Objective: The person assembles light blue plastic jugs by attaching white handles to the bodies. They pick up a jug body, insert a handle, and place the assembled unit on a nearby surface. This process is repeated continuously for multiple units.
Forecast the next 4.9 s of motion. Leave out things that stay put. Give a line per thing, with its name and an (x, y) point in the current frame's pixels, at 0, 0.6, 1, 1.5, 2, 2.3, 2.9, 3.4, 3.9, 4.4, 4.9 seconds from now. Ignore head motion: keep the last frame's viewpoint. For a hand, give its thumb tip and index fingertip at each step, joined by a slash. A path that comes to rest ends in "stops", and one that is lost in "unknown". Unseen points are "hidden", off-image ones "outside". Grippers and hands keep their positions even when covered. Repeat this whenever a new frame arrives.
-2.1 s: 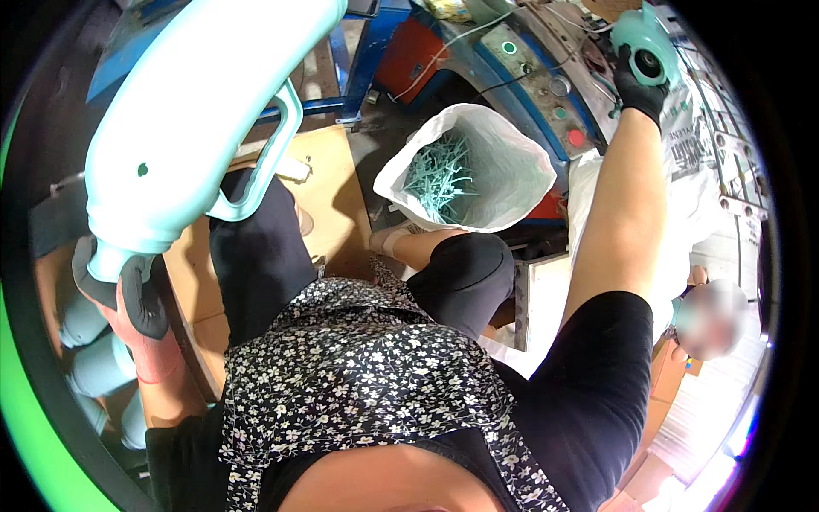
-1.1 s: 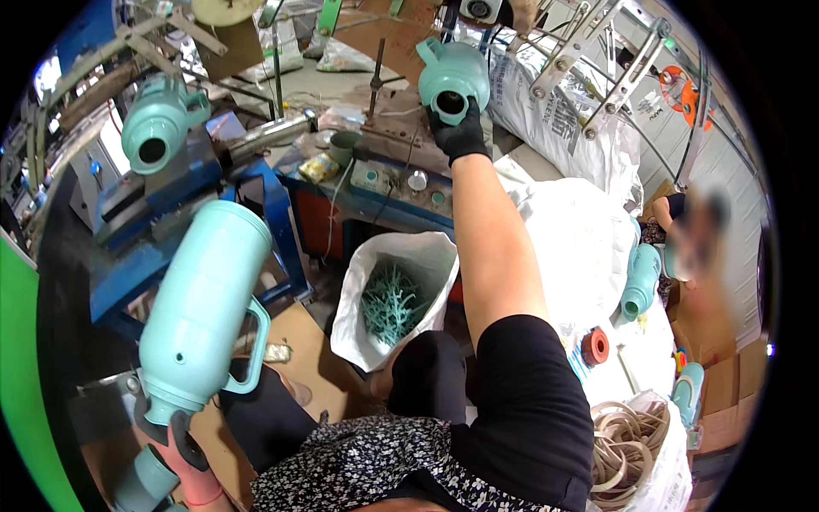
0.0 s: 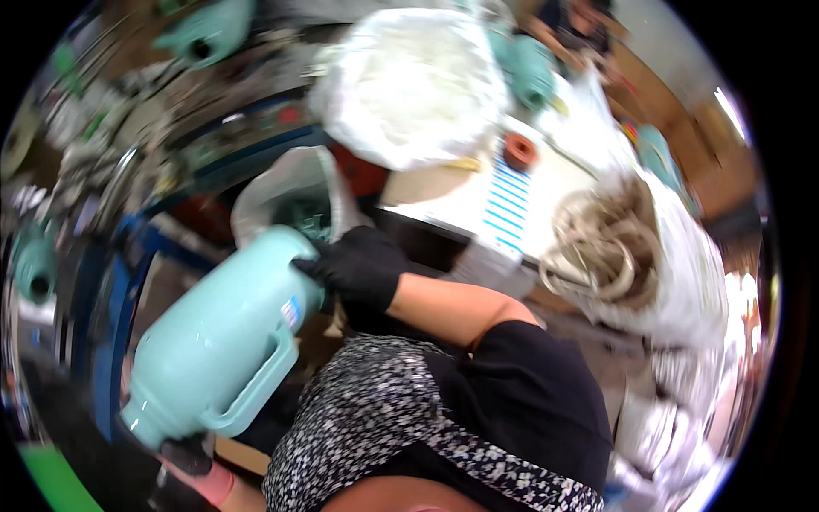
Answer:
light blue plastic jug body: (224, 339) (262, 345) (260, 338) (248, 372) (240, 394) (328, 328) (315, 342) (523, 45) (528, 59) (532, 71) (535, 81)
light blue plastic jug body: hidden hidden hidden hidden hidden hidden hidden hidden outside outside (200, 417)
beige curved plastic handle: hidden (616, 244) (575, 254) (313, 74) (158, 262) (198, 235) (198, 241) hidden hidden hidden hidden
left hand: (158, 413)/(131, 383) (187, 383)/(149, 353) (192, 380)/(150, 347) (275, 422)/(181, 394) (311, 442)/(228, 407) (239, 323)/(221, 301) (233, 303)/(223, 289) (176, 365)/(158, 348) outside outside outside/(180, 501)
right hand: (298, 268)/(295, 245) (553, 290)/(563, 275) (555, 281)/(558, 271) (370, 170)/(355, 156) (238, 275)/(227, 257) (300, 235)/(285, 236) (345, 394)/(305, 339) (570, 136)/(592, 117) (428, 110)/(435, 86) (333, 136)/(325, 107) (285, 252)/(259, 247)

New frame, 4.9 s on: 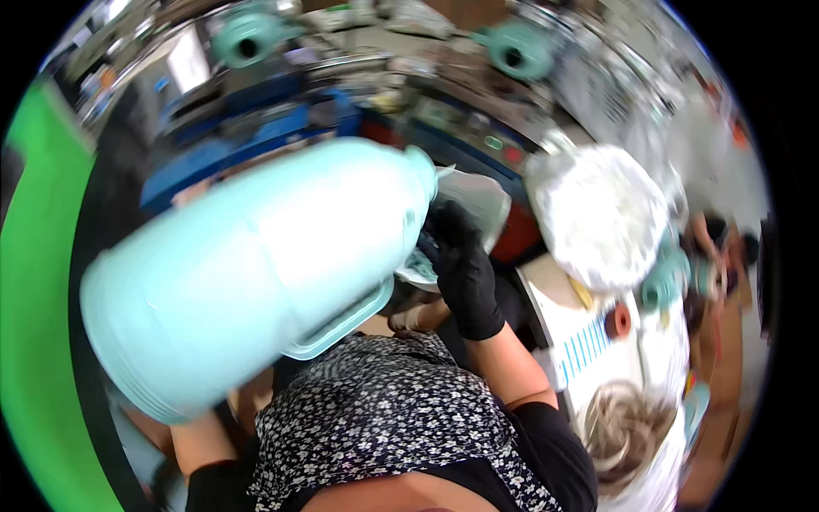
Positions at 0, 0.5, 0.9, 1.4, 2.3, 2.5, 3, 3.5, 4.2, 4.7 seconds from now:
light blue plastic jug body: (256, 269) (376, 282) (401, 255) (435, 251) (414, 180) (367, 247) (429, 293) (430, 302) (450, 306) (403, 331)
translucent white ring: hidden hidden hidden hidden hidden hidden (468, 302) (457, 313) (449, 363) (447, 380)
left hand: (158, 331)/(158, 304) (275, 242)/(287, 233) (301, 246)/(296, 221) (343, 218)/(339, 205) (386, 224)/(364, 152) (344, 284)/(324, 226) (425, 318)/(436, 259) (444, 342)/(459, 287) (471, 378)/(508, 347) (359, 256)/(368, 247)
right hand: (457, 232)/(439, 211) (480, 284)/(480, 276) (484, 274)/(489, 263) (509, 283)/(503, 275) (605, 216)/(612, 206) (617, 249)/(621, 240) (458, 306)/(474, 292) (461, 341)/(456, 322) (473, 390)/(473, 384) (543, 374)/(559, 364)

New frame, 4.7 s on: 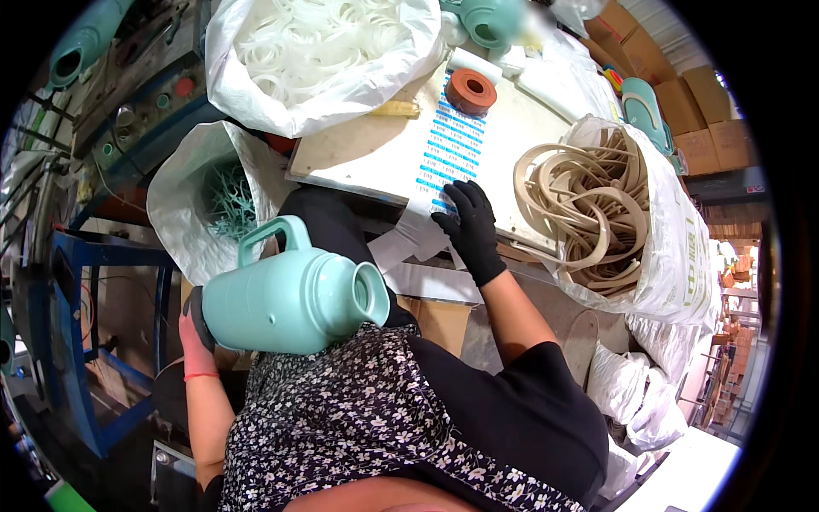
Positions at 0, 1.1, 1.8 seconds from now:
light blue plastic jug body: (292, 301) (231, 256) (219, 276)
small blue and white sticker: (442, 207) (290, 164) (205, 199)
left hand: (199, 303)/(197, 287) (130, 186)/(126, 165) (131, 192)/(133, 174)
right hand: (436, 217)/(443, 193) (303, 168)/(287, 125) (193, 202)/(175, 141)

